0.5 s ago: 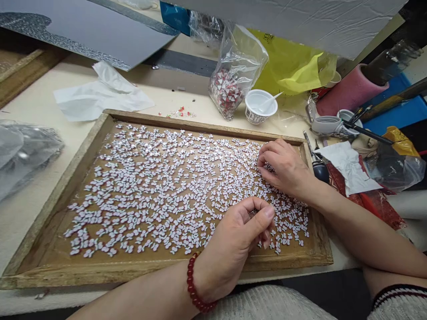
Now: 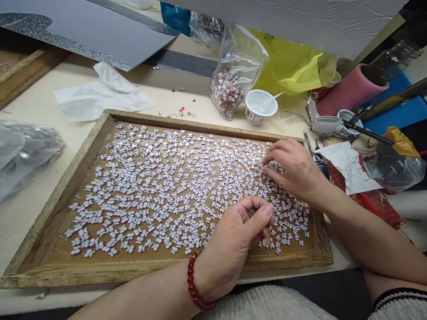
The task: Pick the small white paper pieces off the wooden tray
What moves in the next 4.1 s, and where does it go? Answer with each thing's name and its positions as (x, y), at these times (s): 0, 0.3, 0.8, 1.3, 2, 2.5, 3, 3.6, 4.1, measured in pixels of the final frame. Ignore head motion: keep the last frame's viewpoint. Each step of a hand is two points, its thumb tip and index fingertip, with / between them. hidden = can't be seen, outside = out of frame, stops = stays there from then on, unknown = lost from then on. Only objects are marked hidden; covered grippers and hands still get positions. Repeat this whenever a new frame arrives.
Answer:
bunch of small metal pins: (252, 212) (251, 212) (250, 214) (255, 215) (253, 214) (258, 220) (259, 220) (261, 231) (260, 230)
tiny metal pin: hidden hidden (273, 209) (277, 207) (279, 210) (280, 188) hidden hidden hidden
left hand: (276, 205)/(271, 218) (274, 203)/(271, 215) (275, 205)/(272, 215) (281, 208)/(276, 218) (281, 209)/(276, 213) (263, 200)/(269, 199) (262, 196)/(273, 212) (269, 203)/(280, 217) (268, 202)/(279, 217)
right hand: (266, 166)/(266, 167) (276, 210)/(276, 210) (276, 210)/(277, 213) (280, 210)/(283, 215) (282, 208)/(283, 216) (285, 186)/(287, 192) (271, 162)/(269, 165) (266, 161)/(266, 164) (263, 162)/(264, 164)

